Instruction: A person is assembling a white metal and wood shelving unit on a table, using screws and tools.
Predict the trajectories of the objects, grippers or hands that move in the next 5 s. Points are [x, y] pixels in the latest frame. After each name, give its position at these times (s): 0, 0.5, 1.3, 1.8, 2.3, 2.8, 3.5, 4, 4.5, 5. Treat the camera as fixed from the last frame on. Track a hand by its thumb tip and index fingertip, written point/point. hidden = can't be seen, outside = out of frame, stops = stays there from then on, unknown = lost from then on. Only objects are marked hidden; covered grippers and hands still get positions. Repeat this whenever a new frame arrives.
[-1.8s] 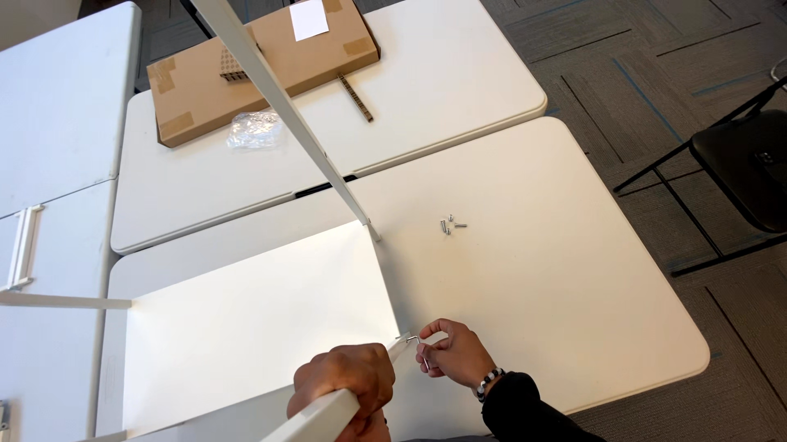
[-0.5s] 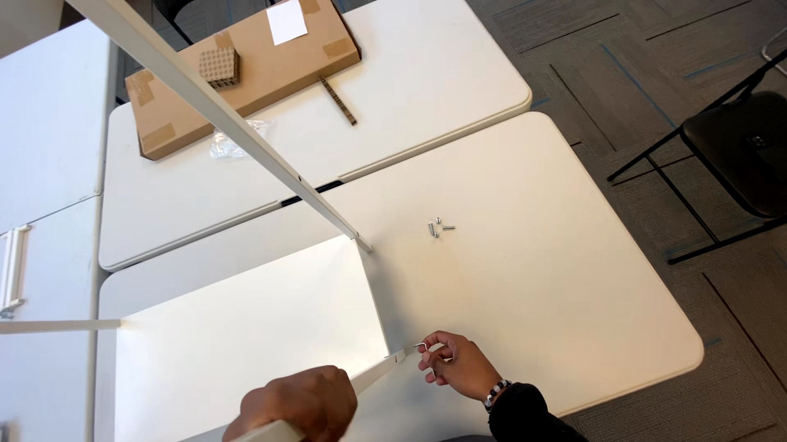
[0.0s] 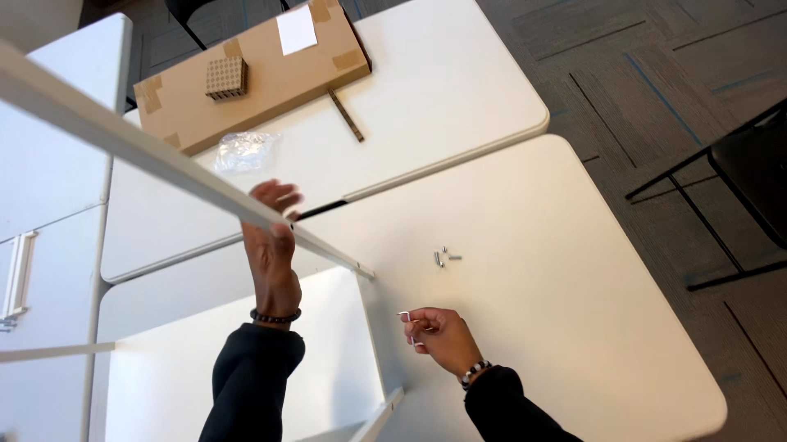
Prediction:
silver Allen key: [409, 327] [370, 279] [369, 273] [365, 274] [363, 273] [361, 273] [418, 316] [473, 309] [468, 324] hidden
left hand: [280, 227]/[274, 184] [265, 252]/[310, 263] [268, 261]/[310, 267] [270, 262]/[311, 269] [279, 264]/[317, 269] [280, 268]/[319, 270] [307, 251]/[329, 243] [401, 333]/[406, 334] [389, 352]/[393, 352] outside
right hand: [422, 336]/[401, 324] [367, 283]/[368, 276] [370, 275]/[370, 270] [366, 278]/[365, 279] [369, 266]/[363, 285] [360, 276]/[365, 288] [415, 307]/[411, 308] [467, 298]/[470, 295] [459, 294]/[455, 290] outside

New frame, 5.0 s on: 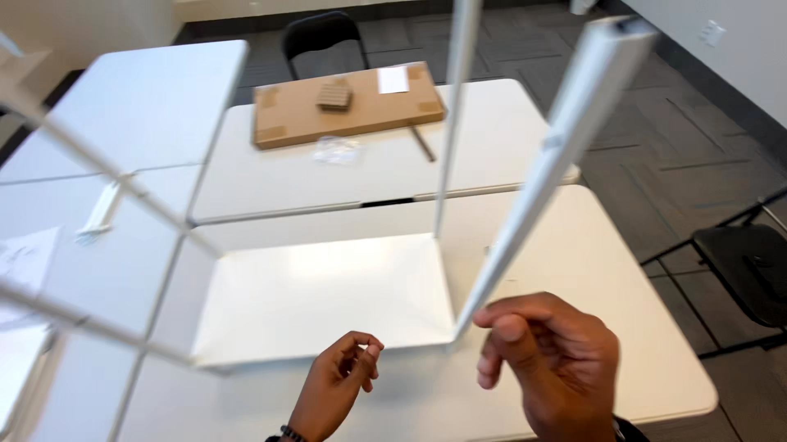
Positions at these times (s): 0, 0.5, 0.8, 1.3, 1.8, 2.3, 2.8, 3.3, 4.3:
white shelf panel: [15, 363] [15, 363] [15, 363] [15, 363] [4, 413] [16, 414] [7, 388] outside [49, 239]
left hand: [373, 348]/[381, 359] outside outside outside outside outside outside outside outside/[6, 437]
right hand: [505, 319]/[482, 325] outside outside outside outside/[45, 342] outside/[53, 351] outside outside unknown

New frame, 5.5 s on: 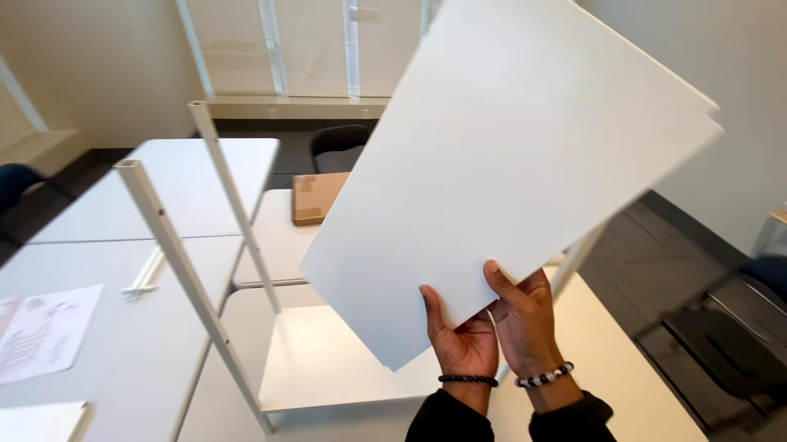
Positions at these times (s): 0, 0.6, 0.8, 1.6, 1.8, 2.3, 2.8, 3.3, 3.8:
white shelf panel: [504, 172] [427, 168] [423, 165] [397, 248] [393, 256] [388, 271] [389, 282] [383, 286] [377, 290]
left hand: [422, 289]/[441, 266] [357, 271]/[361, 250] [348, 258]/[356, 238] [334, 283]/[324, 283] [339, 285]/[326, 288] [343, 299]/[339, 308] [343, 303]/[339, 330] [345, 308]/[333, 333] [345, 309]/[333, 336]
right hand: [488, 265]/[494, 246] [429, 251]/[423, 228] [421, 241]/[416, 223] [415, 301]/[425, 269] [417, 307]/[426, 278] [411, 314]/[428, 290] [407, 318]/[425, 297] [410, 320]/[424, 301] [405, 320]/[420, 302]

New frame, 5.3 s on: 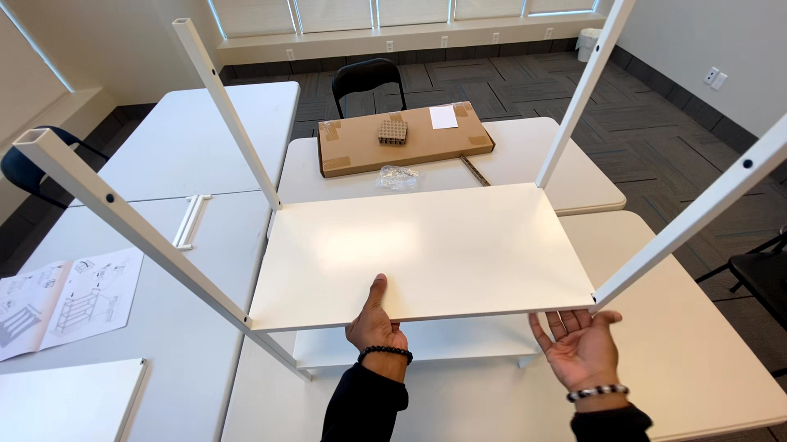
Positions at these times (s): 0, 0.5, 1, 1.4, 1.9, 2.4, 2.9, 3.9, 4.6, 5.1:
white shelf panel: [416, 255] [415, 255] [419, 256] [417, 258] [408, 261] [409, 293] [410, 301] [398, 299] stops
left hand: [383, 277]/[365, 306] [382, 279]/[364, 310] [384, 278]/[369, 313] [484, 283]/[461, 278] [500, 288]/[479, 278] [487, 319]/[472, 319] [482, 328]/[481, 330] [593, 324]/[588, 346] [604, 294]/[602, 302] [597, 286]/[598, 296]
right hand: [619, 305]/[572, 297] [539, 289]/[526, 286] [504, 292]/[503, 294] [503, 296]/[501, 295] [525, 295]/[524, 292] [508, 326]/[508, 326] [503, 333]/[501, 331] [589, 310]/[585, 310] [590, 271]/[586, 273] [565, 274]/[564, 276]

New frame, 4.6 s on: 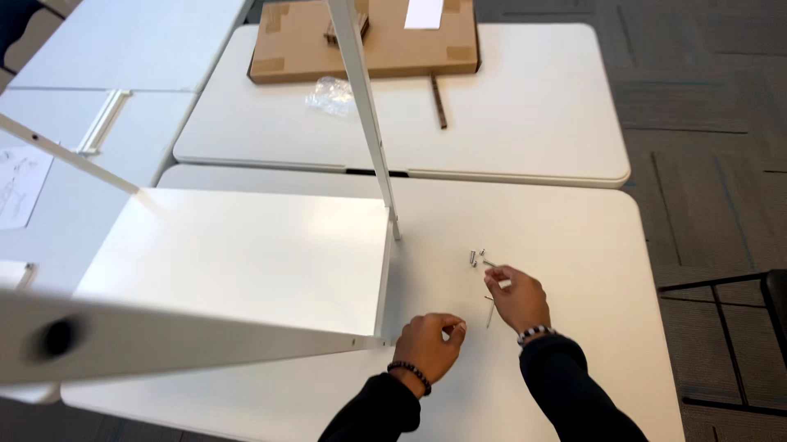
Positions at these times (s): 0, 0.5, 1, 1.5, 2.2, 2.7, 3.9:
white shelf panel: [246, 260] [246, 260] [246, 260] [246, 260] [262, 254] [264, 259] [227, 233]
silver screw: [475, 263] [473, 261] [437, 292] [369, 352] [361, 349] [340, 350] [379, 337]
left hand: [463, 325]/[465, 331] [461, 311]/[463, 322] [455, 340]/[459, 371] [336, 364]/[347, 371] [308, 317]/[307, 321] [306, 300]/[302, 315] [257, 294]/[238, 313]
right hand: [488, 278]/[487, 277] [472, 268]/[474, 268] [428, 303]/[428, 293] [351, 377]/[362, 360] [330, 368]/[347, 350] [305, 368]/[324, 351] [366, 357]/[366, 344]

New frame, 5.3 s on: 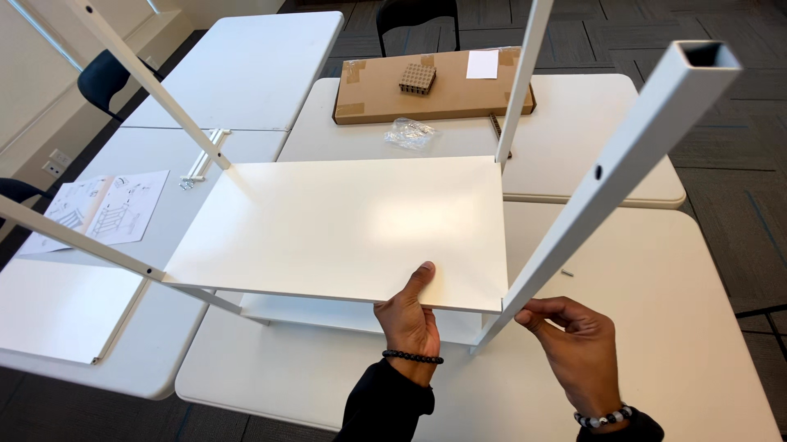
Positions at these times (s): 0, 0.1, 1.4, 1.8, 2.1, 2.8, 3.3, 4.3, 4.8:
white shelf panel: [347, 230] [345, 231] [336, 235] [337, 233] [337, 233] [336, 235] [328, 228] stops
left hand: [433, 265]/[411, 276] [434, 264]/[406, 279] [432, 264]/[406, 282] [434, 264]/[403, 293] [435, 264]/[400, 303] [435, 263]/[400, 305] [432, 260]/[395, 304] [427, 257]/[401, 290] [433, 252]/[397, 297]
right hand: [518, 314]/[523, 306] [520, 314]/[525, 306] [525, 283]/[531, 340] [529, 301]/[534, 336] [526, 304]/[518, 314] [523, 285]/[540, 339] [526, 298]/[518, 304] [520, 290]/[509, 313] [526, 287]/[524, 288]

